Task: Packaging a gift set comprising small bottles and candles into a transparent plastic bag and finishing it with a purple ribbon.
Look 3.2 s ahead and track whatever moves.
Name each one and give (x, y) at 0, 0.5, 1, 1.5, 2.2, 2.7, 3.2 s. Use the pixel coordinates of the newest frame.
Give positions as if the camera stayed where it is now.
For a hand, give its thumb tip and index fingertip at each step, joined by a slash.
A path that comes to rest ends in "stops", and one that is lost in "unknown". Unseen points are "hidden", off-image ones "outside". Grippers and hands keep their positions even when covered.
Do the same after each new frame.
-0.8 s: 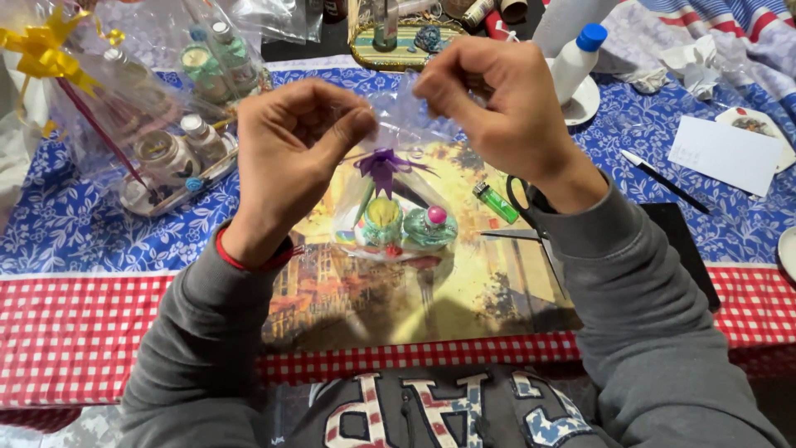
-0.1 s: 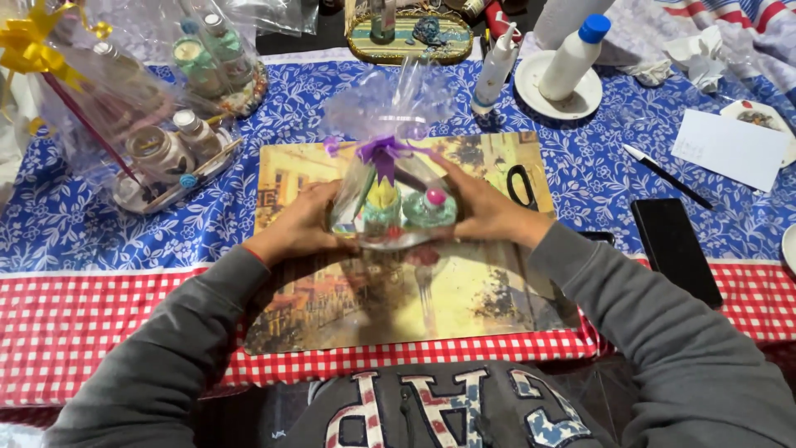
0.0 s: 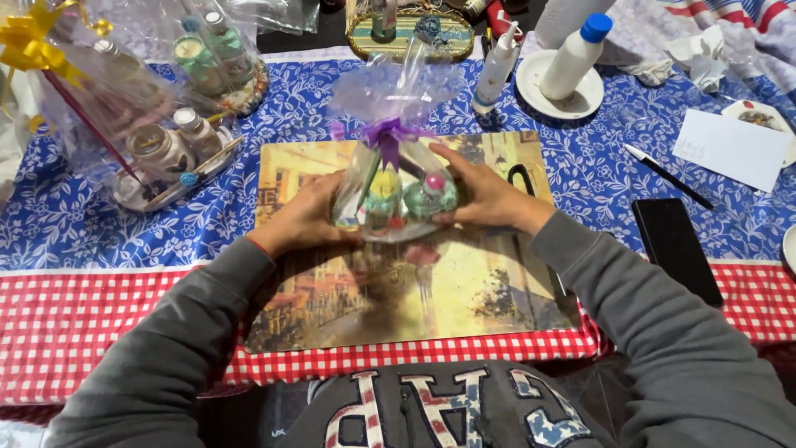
gift set in clear plastic bag with purple ribbon: (396, 178) (401, 109) (402, 113) (403, 115) (403, 115) (402, 108) (354, 52)
left hand: (360, 243)/(363, 180) (369, 179)/(366, 120) (364, 186)/(353, 114) (344, 168)/(337, 162) (347, 149)/(343, 120) (283, 91)/(347, 105) (241, 101)/(277, 86)
right hand: (438, 227)/(431, 140) (442, 157)/(442, 97) (446, 180)/(443, 100) (462, 156)/(467, 146) (465, 119)/(467, 101) (375, 37)/(382, 22) outside

